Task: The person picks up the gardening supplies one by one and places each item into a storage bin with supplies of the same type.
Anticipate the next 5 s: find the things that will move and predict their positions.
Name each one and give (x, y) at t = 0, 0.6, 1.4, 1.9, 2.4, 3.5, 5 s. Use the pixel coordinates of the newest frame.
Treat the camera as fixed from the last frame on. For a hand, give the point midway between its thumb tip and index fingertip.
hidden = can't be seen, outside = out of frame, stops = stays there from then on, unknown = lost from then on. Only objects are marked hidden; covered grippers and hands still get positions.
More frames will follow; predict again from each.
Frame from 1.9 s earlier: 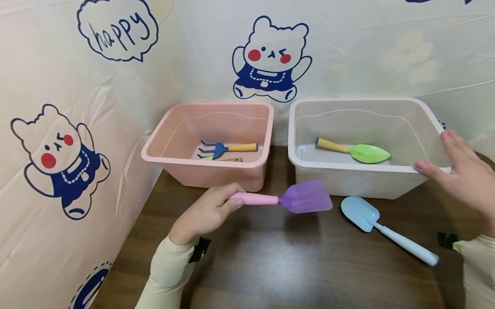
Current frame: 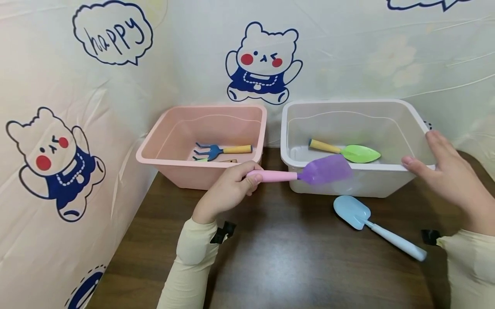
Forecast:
purple shovel with pink handle: (302, 175) (309, 155) (310, 147) (313, 153) (309, 158) (307, 155) (307, 155)
left hand: (255, 178) (268, 158) (274, 144) (279, 145) (284, 147) (303, 172) (321, 224)

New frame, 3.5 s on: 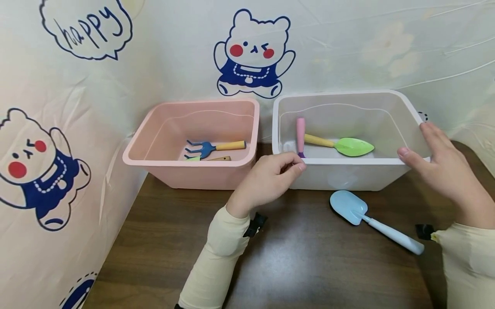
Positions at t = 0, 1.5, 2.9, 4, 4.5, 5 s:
light blue shovel: (372, 222) (372, 222) (372, 222) (376, 222) (370, 233) (352, 228)
left hand: (298, 170) (317, 222) (339, 226) (383, 245) (372, 252) (347, 237)

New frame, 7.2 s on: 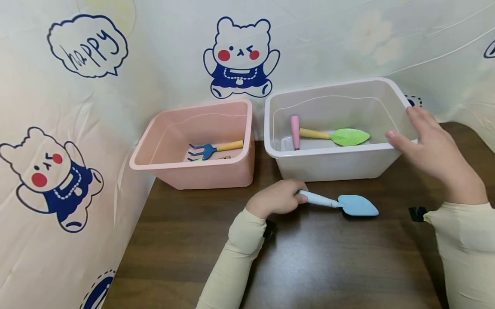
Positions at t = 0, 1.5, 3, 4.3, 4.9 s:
light blue shovel: (334, 203) (315, 191) (304, 154) (327, 105) (332, 73)
left hand: (300, 198) (290, 180) (255, 148) (279, 102) (283, 74)

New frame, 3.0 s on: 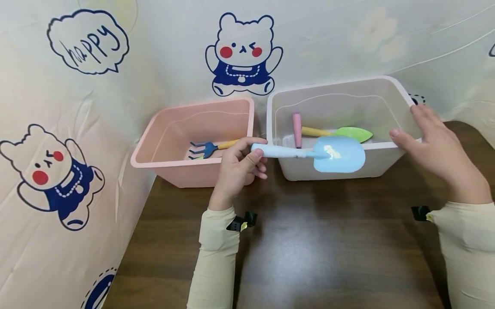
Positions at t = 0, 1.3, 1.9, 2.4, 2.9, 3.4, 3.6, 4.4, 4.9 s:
light blue shovel: (308, 153) (331, 103) (336, 71) (334, 88) (338, 104) (340, 110) (341, 113) (354, 119) (357, 121)
left hand: (257, 147) (282, 100) (287, 72) (290, 86) (291, 100) (292, 107) (293, 108) (307, 112) (310, 114)

